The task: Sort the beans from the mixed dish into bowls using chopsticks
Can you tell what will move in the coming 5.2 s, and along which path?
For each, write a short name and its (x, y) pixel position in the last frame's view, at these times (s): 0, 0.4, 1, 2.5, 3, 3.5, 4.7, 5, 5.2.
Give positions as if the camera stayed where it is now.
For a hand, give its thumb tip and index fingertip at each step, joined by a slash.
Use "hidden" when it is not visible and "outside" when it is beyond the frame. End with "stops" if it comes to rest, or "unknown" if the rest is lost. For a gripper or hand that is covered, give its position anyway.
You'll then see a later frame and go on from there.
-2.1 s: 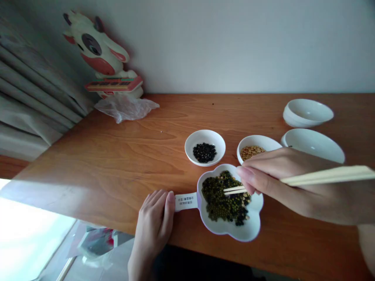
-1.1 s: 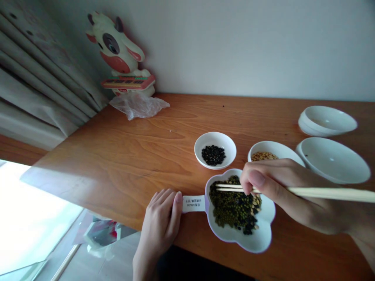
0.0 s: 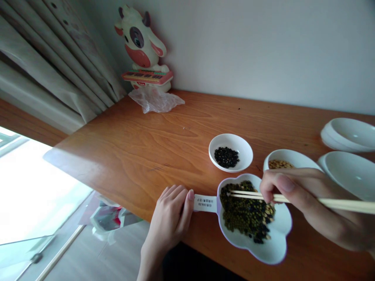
pair of wooden chopsticks: (306, 201) (305, 201) (313, 202) (343, 168) (293, 193) (289, 196) (291, 193) (294, 191) (316, 190)
right hand: (275, 188)/(273, 205) (278, 186)/(270, 202) (270, 181)/(271, 205) (350, 139)/(303, 172) (250, 180)/(261, 199) (246, 180)/(259, 202) (248, 177)/(260, 202) (252, 176)/(260, 199) (288, 164)/(276, 196)

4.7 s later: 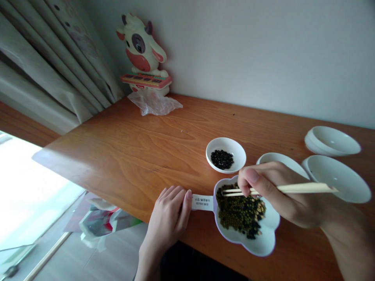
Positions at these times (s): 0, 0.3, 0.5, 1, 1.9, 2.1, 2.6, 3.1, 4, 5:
pair of wooden chopsticks: (278, 189) (280, 188) (296, 185) (293, 183) (281, 187) (284, 187) (282, 187) (279, 186) (304, 185) (285, 188)
right hand: (242, 176)/(252, 199) (245, 175)/(252, 196) (274, 164)/(266, 193) (290, 162)/(262, 184) (249, 173)/(253, 200) (252, 173)/(254, 201) (252, 172)/(253, 198) (248, 173)/(252, 198) (299, 157)/(277, 194) (249, 175)/(256, 200)

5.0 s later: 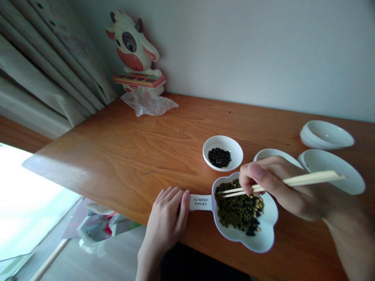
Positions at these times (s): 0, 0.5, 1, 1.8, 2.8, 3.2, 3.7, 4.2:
pair of wooden chopsticks: (282, 183) (279, 182) (277, 183) (282, 181) (285, 181) (279, 181) (274, 181) (270, 179)

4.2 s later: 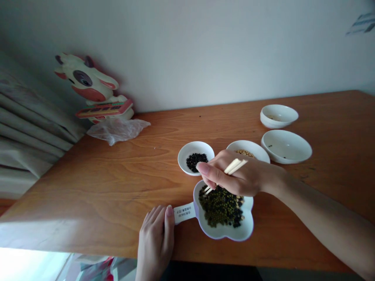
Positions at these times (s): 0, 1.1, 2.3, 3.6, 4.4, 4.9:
pair of wooden chopsticks: (225, 173) (233, 169) (226, 172) (242, 161) (227, 173) (241, 163)
right hand: (197, 173)/(218, 192) (205, 162)/(222, 190) (200, 168)/(217, 191) (210, 158)/(228, 182) (200, 173)/(218, 192) (208, 160)/(224, 187)

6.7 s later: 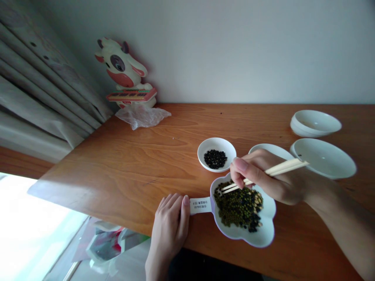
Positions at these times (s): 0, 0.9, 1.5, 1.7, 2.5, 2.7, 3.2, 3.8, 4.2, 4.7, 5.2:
pair of wooden chopsticks: (265, 174) (265, 179) (264, 179) (265, 178) (265, 179) (263, 179) (264, 179) (291, 153) (334, 198) (316, 226) (338, 228)
left hand: (187, 201)/(187, 216) (190, 200)/(189, 215) (190, 202)/(189, 217) (190, 201)/(188, 217) (189, 202)/(188, 216) (189, 202)/(187, 217) (189, 202)/(188, 217) (189, 202)/(188, 216) (193, 204)/(190, 218) (195, 196)/(191, 209) (193, 186)/(198, 189)
right hand: (233, 165)/(245, 191) (237, 169)/(246, 192) (237, 169)/(245, 192) (237, 168)/(246, 192) (234, 170)/(245, 193) (232, 170)/(243, 194) (232, 171)/(243, 194) (305, 119)/(263, 157) (372, 184)/(312, 204) (308, 218)/(286, 220) (339, 214)/(308, 228)

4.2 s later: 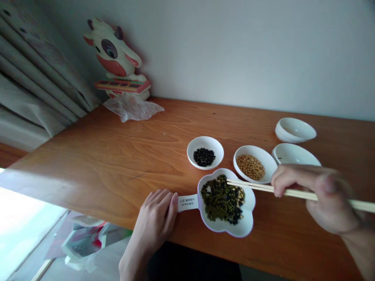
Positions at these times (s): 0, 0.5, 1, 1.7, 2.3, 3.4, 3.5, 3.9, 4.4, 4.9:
pair of wooden chopsticks: (299, 194) (284, 220) (301, 221) (317, 170) (289, 190) (305, 178) (302, 178) (295, 177) stops
left hand: (178, 198)/(174, 212) (181, 192)/(177, 204) (180, 182)/(185, 185) (187, 186)/(185, 193) (185, 188)/(184, 195) (185, 188)/(182, 199) stops
right hand: (326, 183)/(282, 200) (278, 213)/(261, 214) (302, 209)/(277, 221) (274, 161)/(275, 191) (252, 187)/(264, 211) (270, 165)/(275, 191) (269, 167)/(274, 193) (263, 168)/(271, 193) stops

